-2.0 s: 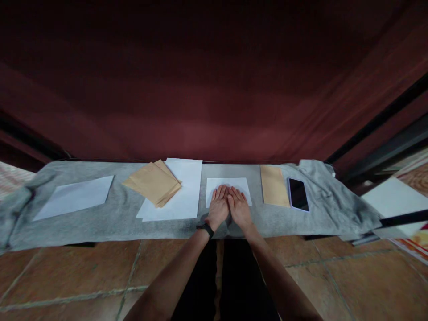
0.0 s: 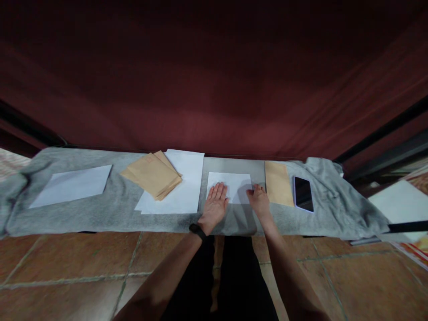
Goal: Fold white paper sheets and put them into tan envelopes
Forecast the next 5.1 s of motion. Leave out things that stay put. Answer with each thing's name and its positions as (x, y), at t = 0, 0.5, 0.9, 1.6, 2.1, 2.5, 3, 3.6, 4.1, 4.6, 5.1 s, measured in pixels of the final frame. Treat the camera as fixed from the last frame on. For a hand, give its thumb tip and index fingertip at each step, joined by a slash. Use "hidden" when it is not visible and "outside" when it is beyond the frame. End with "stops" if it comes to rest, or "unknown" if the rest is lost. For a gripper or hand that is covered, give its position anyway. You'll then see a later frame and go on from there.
left hand: (227, 200)/(226, 188) (233, 205)/(233, 193) (231, 205)/(233, 191) (226, 206)/(221, 191) (221, 205)/(215, 191) (228, 201)/(229, 189) (222, 195)/(218, 184) (227, 192)/(224, 180) (227, 187)/(225, 176) (225, 188)/(221, 176) (230, 198)/(232, 189)
right hand: (251, 191)/(253, 187) (251, 194)/(250, 197) (234, 201)/(233, 192) (237, 209)/(246, 196) (242, 207)/(253, 196) (229, 198)/(231, 188) (235, 197)/(243, 187) (236, 191)/(239, 182) (231, 186)/(235, 178) (241, 187)/(248, 179) (250, 190)/(251, 188)

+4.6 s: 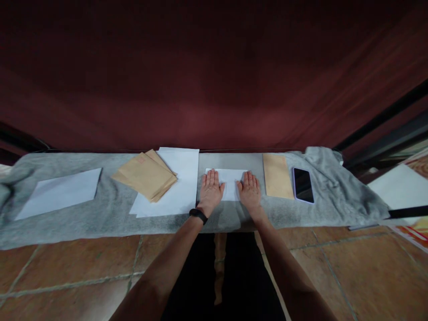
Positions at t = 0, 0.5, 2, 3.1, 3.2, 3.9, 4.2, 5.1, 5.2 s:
folded white paper sheet: (228, 185) (227, 185) (232, 193) (231, 197) (231, 195) (230, 193) (230, 186) stops
left hand: (223, 184)/(218, 172) (228, 195)/(230, 185) (225, 208)/(231, 197) (215, 215)/(230, 207) (213, 213)/(228, 205) (217, 213)/(228, 203) (218, 201)/(221, 191) (217, 191)/(210, 176) (217, 191)/(210, 177)
right hand: (240, 183)/(246, 174) (249, 185)/(250, 182) (238, 212)/(238, 211) (253, 212)/(243, 204) (254, 213)/(243, 205) (252, 204)/(246, 202) (249, 199)/(248, 199) (245, 189)/(244, 186) (245, 190)/(244, 187)

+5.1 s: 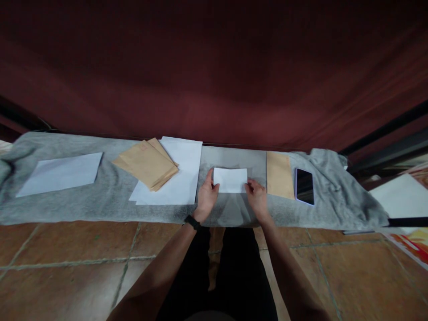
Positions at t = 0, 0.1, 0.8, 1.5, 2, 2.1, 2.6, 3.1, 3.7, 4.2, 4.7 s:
left hand: (218, 185)/(211, 170) (217, 185)/(212, 170) (217, 185)/(215, 172) (233, 195)/(231, 183) (227, 195)/(221, 181) (226, 195)/(219, 180) (237, 206)/(238, 191) (236, 206)/(237, 191) stops
right hand: (246, 185)/(245, 182) (246, 186)/(245, 183) (230, 195)/(229, 185) (232, 200)/(229, 186) (239, 196)/(242, 183) (240, 195)/(243, 183) (240, 197)/(240, 186) stops

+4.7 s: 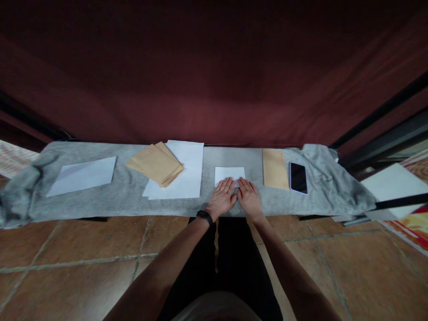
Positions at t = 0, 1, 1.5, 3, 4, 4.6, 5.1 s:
left hand: (236, 196)/(234, 183) (229, 183)/(229, 173) (222, 179)/(218, 168) (224, 182)/(220, 170) (228, 182)/(225, 171) (230, 182)/(225, 171) (230, 183)/(229, 172)
right hand: (239, 190)/(237, 181) (232, 183)/(232, 175) (239, 179)/(243, 170) (234, 182)/(236, 172) (232, 184)/(231, 174) (237, 183)/(240, 172) (236, 182)/(240, 171)

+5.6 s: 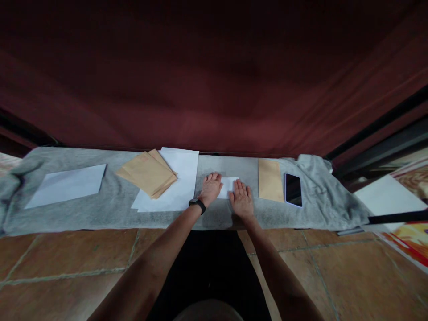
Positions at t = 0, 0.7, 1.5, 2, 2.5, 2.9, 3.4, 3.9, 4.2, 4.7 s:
folded white paper sheet: (225, 188) (224, 187) (234, 190) (227, 189) stops
right hand: (231, 193)/(235, 182) (233, 193)/(235, 183) (244, 199)/(237, 191) (240, 196)/(241, 190) (240, 196)/(240, 188) (241, 194)/(242, 187) (228, 194)/(228, 184) (231, 193)/(236, 182) (232, 193)/(236, 183) (226, 191)/(227, 182)

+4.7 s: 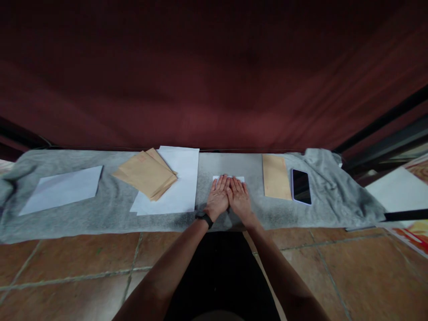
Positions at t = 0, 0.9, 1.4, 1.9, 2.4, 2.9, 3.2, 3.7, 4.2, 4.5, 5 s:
left hand: (228, 192)/(230, 180) (225, 190)/(221, 177) (225, 189)/(220, 177) (230, 202)/(229, 189) (230, 205)/(230, 192) (232, 202)/(230, 189) (232, 193)/(231, 181) (222, 190)/(218, 178) (221, 191)/(217, 179) (227, 201)/(229, 189) (225, 188)/(226, 179)
right hand: (229, 190)/(230, 180) (238, 191)/(242, 180) (235, 199)/(239, 187) (239, 200)/(243, 187) (231, 196)/(231, 185) (237, 192)/(240, 181) (237, 192)/(240, 181) (237, 192)/(240, 181) (239, 196)/(242, 184) (238, 201)/(239, 188) (237, 203)/(239, 191)

